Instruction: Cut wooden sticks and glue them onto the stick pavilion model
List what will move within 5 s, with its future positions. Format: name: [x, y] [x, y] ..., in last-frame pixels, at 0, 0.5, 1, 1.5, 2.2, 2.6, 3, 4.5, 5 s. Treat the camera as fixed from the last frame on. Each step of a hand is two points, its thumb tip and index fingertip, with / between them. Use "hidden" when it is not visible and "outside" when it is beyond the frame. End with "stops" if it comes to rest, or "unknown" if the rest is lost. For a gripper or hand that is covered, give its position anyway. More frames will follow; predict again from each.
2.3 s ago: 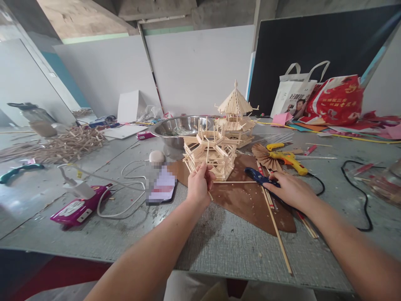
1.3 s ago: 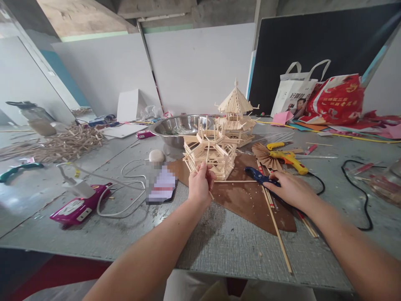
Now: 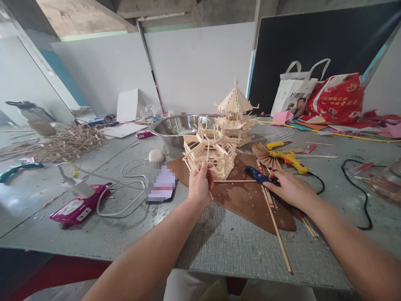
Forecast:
blue-handled cutting shears: [260, 178] [260, 178] [260, 178] [260, 178] [260, 177] [260, 177] [260, 177] [260, 178] [267, 172]
short wooden stick: [208, 156] [208, 155] [208, 155] [208, 155] [208, 155] [208, 155] [208, 155] [216, 155] [235, 184]
medium wooden stick: [211, 195] [211, 195] [210, 195] [210, 195] [210, 195] [210, 195] [210, 195] hidden [260, 181]
left hand: [207, 160]/[211, 167] [209, 160]/[212, 167] [208, 159]/[212, 167] [209, 160]/[212, 168] [208, 160]/[212, 168] [208, 160]/[211, 167] [209, 160]/[211, 168] [216, 164]/[219, 173] [253, 190]/[252, 198]
right hand: [265, 182]/[270, 180] [265, 182]/[270, 180] [265, 182]/[270, 181] [266, 182]/[270, 180] [265, 182]/[270, 181] [265, 182]/[270, 181] [265, 182]/[270, 181] [266, 178]/[269, 175] [262, 181]/[254, 182]

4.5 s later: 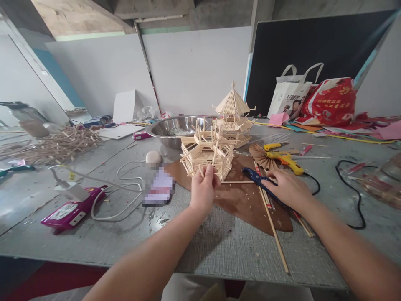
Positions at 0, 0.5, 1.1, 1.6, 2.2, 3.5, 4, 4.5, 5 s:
blue-handled cutting shears: [258, 179] [264, 173] [264, 173] [264, 173] [264, 173] [264, 173] [264, 173] [264, 173] [269, 184]
short wooden stick: [214, 157] [233, 186] [242, 193] [253, 182] [251, 186] [240, 183] [245, 188] [252, 191] [243, 188]
medium wooden stick: hidden [258, 183] [239, 204] [248, 194] [252, 202] [246, 186] [255, 186] [260, 186] [246, 183]
left hand: [214, 165]/[217, 175] [251, 192]/[250, 199] [253, 217]/[241, 181] [252, 189]/[255, 198] [259, 202]/[258, 211] [236, 179]/[236, 181] [240, 194]/[235, 203] [253, 208]/[251, 213] [245, 198]/[245, 203]
right hand: [264, 179]/[267, 177] [259, 183]/[252, 183] [242, 198]/[244, 203] [253, 183]/[252, 187] [249, 191]/[248, 196] [251, 189]/[250, 195] [259, 182]/[257, 174] [247, 196]/[248, 201] [267, 184]/[271, 175]

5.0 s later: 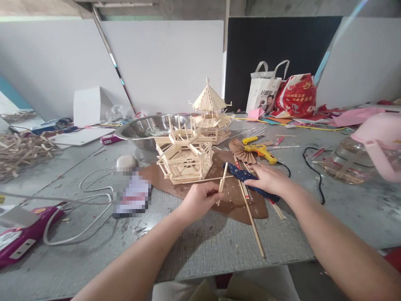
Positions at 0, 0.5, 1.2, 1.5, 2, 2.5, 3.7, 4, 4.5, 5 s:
blue-handled cutting shears: [246, 178] [242, 166] [262, 163] [264, 164] [271, 155] [242, 183] [233, 175] [229, 179] stops
short wooden stick: [221, 186] [220, 186] [226, 192] [236, 205] [229, 198] [211, 179] [211, 183] [213, 182] hidden hidden
medium wooden stick: [223, 181] [223, 179] [229, 183] [243, 196] [233, 190] [210, 175] [216, 175] [221, 174] [226, 172] [227, 172]
left hand: [223, 195]/[224, 200] [220, 194]/[221, 200] [228, 199]/[228, 205] [239, 212]/[239, 220] [234, 206]/[234, 211] [218, 184]/[218, 188] [209, 186]/[211, 192] [211, 186]/[212, 191] [212, 188]/[213, 194] [213, 188]/[217, 189]
right hand: [245, 178]/[248, 169] [249, 175]/[246, 167] [259, 153]/[252, 160] [263, 155]/[255, 163] [262, 155]/[261, 149] [237, 188]/[235, 166] [240, 182]/[233, 167] [236, 187]/[231, 173] [235, 186]/[233, 176] [238, 187]/[237, 179]

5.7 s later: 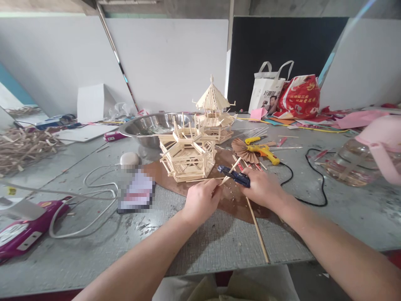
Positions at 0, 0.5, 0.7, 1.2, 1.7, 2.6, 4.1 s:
short wooden stick: [219, 186] [217, 175] [217, 175] [210, 178] [211, 178] [210, 179] [213, 183]
left hand: [219, 187]/[221, 187] [219, 179]/[219, 186] [220, 182]/[219, 185] [221, 180]/[214, 190] [221, 180]/[213, 192] [222, 180]/[212, 192] [225, 182]/[219, 196]
right hand: [241, 182]/[243, 178] [239, 180]/[241, 173] [238, 181]/[240, 175] [235, 184]/[233, 171] [236, 186]/[233, 174] stops

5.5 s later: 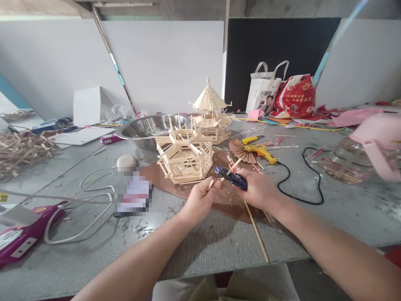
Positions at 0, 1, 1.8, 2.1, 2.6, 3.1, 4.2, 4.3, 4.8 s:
blue-handled cutting shears: [234, 178] [236, 179] [240, 172] stops
medium wooden stick: [230, 171] [234, 177] [225, 178] [223, 185] [223, 186] [219, 180] [213, 181] [213, 181] [209, 179]
left hand: [222, 182]/[220, 194] [223, 185]/[223, 196] [214, 185]/[211, 193] [216, 188]/[213, 194] [217, 188]/[212, 195] [217, 183]/[215, 193] [220, 182]/[220, 191] [220, 183]/[220, 192] [217, 181]/[213, 191]
right hand: [236, 185]/[235, 177] [234, 189]/[227, 169] [236, 173]/[232, 163] [228, 184]/[228, 185] [228, 186]/[232, 190] [233, 176]/[235, 181] [236, 190]/[239, 190] [235, 190]/[237, 190] [230, 180]/[227, 177]

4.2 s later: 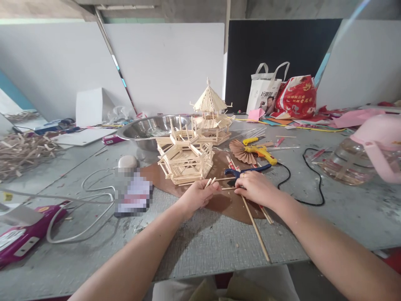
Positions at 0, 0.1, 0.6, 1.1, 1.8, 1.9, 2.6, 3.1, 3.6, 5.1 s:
short wooden stick: [208, 183] [209, 183] [206, 180] [210, 186] [205, 180] [204, 180] [204, 177] [214, 182] [216, 186] [221, 189]
medium wooden stick: [213, 181] [213, 181] [210, 179] [212, 185] [207, 180] [206, 178] [206, 176] [217, 181] [219, 185] hidden
long wooden stick: [221, 179] [221, 179] [221, 179] [220, 187] [217, 174] [217, 173] [219, 167] [229, 181] [248, 166] [234, 172]
left hand: [220, 183]/[220, 192] [221, 184]/[220, 192] [217, 181]/[213, 191] [211, 189]/[210, 189] [204, 184]/[200, 186] [206, 182]/[203, 186] [213, 178]/[207, 188] [222, 183]/[219, 192] [221, 187]/[224, 190] [228, 193]/[224, 204]
right hand: [236, 191]/[239, 191] [235, 191]/[237, 191] [230, 180]/[228, 178] [226, 185]/[226, 187] [228, 186]/[227, 184] [227, 190]/[226, 188] [242, 165]/[238, 159] [230, 177]/[226, 182] [247, 167]/[243, 170] [230, 182]/[229, 184]

